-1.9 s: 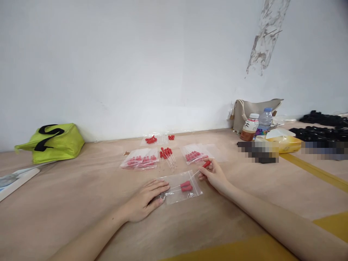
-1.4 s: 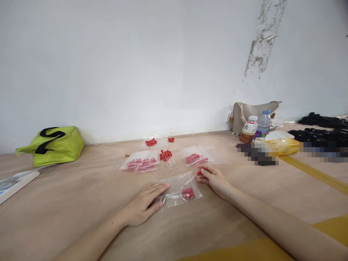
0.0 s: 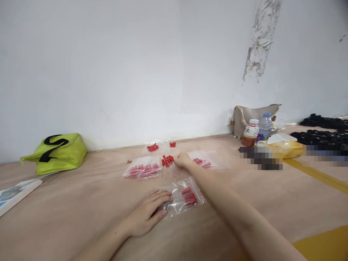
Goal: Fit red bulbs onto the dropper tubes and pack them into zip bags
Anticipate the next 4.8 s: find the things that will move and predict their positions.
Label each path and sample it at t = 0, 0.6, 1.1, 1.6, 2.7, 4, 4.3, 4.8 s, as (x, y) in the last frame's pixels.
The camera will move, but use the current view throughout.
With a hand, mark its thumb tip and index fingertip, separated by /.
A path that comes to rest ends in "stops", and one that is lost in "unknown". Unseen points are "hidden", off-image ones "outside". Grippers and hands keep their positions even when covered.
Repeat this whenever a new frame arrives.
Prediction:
dropper with red bulb: hidden (186, 153) (210, 170) (201, 177) (186, 190) hidden hidden hidden
dropper with red bulb: hidden (184, 163) (184, 163) (184, 163) (184, 163) (202, 160) (207, 171) (190, 187)

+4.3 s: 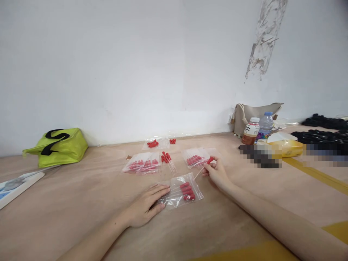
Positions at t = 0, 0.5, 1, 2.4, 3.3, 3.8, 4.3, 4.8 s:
clear zip bag of droppers: (181, 191) (180, 190) (180, 188) hidden hidden hidden (184, 159) (184, 159)
clear zip bag with red seal line: hidden hidden hidden hidden (180, 164) (161, 196) stops
dropper with red bulb: (205, 167) (188, 180) (178, 180) hidden hidden hidden hidden hidden
right hand: (204, 163)/(210, 159) (194, 180)/(196, 177) (185, 175)/(188, 178) unknown

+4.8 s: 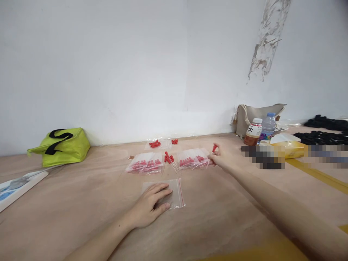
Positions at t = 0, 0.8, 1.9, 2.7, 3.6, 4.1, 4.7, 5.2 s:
clear zip bag with red seal line: (166, 194) (175, 196) (176, 201) hidden (180, 195) (179, 198) (181, 192) (179, 187)
dropper with red bulb: (212, 154) (224, 158) (217, 167) (208, 177) (193, 192) (189, 197) (185, 194) (183, 190)
left hand: (168, 204)/(174, 191) (165, 198)/(172, 191) (169, 205)/(178, 192) unknown
right hand: (208, 157)/(212, 144) (218, 155)/(227, 154) (216, 162)/(219, 161) (207, 169)/(213, 168) (199, 188)/(196, 186) (197, 191)/(197, 190) (195, 192)/(193, 196) (200, 194)/(198, 192)

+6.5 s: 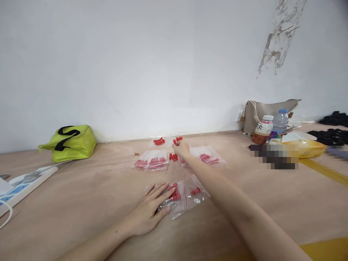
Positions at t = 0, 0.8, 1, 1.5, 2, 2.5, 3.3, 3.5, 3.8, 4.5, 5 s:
clear zip bag of droppers: (166, 194) (172, 194) (173, 194) (174, 195) (183, 187) (220, 151) (224, 155) stops
dropper with red bulb: (177, 148) (192, 184) (188, 191) (177, 199) hidden hidden hidden hidden hidden hidden hidden
dropper with red bulb: hidden hidden hidden hidden hidden hidden (180, 160) (184, 161) (193, 164) (215, 172) (201, 186)
left hand: (170, 209)/(176, 189) (167, 204)/(171, 186) (168, 205)/(172, 186) (169, 205)/(173, 187) (167, 200)/(170, 183) (174, 200)/(180, 192) (178, 207)/(186, 195) (177, 207)/(184, 194) (176, 203)/(184, 195) (176, 203)/(184, 194) (176, 203)/(182, 188)
right hand: (174, 145)/(175, 148) (198, 179)/(198, 176) (195, 191)/(195, 184) (188, 204)/(184, 184) (196, 177)/(195, 179) (228, 147)/(228, 149) (179, 160)/(179, 161) unknown

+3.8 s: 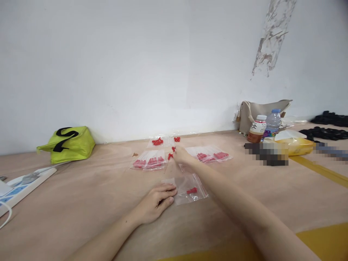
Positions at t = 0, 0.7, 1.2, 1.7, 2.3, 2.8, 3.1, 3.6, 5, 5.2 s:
dropper with red bulb: (190, 163) (211, 170) (198, 183) (191, 186) (188, 189) hidden hidden hidden hidden hidden
left hand: (173, 200)/(181, 192) (173, 200)/(181, 191) (173, 200)/(179, 186) (174, 199)/(180, 186) (174, 201)/(182, 190) (174, 201)/(181, 190) (174, 201)/(182, 191) (174, 201)/(182, 191) (174, 201)/(179, 184) (174, 201)/(180, 183)

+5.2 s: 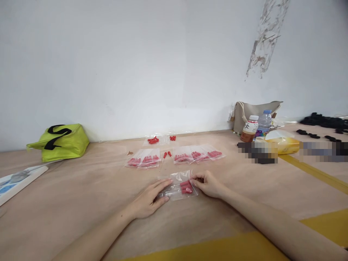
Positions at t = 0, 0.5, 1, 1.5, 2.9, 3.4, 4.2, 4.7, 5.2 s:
dropper with red bulb: (171, 157) (172, 157) (187, 160) (206, 163) (179, 181) stops
dropper with red bulb: (164, 159) (164, 159) (164, 159) (164, 159) (164, 159) (163, 161) (206, 161) (202, 167) (189, 177)
left hand: (167, 198)/(174, 181) (168, 199)/(175, 190) (167, 199)/(175, 190) (167, 199)/(174, 187) (167, 199)/(175, 186) (166, 200)/(174, 186) (165, 199)/(174, 184) (166, 199)/(174, 185) (166, 198)/(172, 182)
right hand: (192, 181)/(190, 183) (173, 155)/(172, 152) unknown

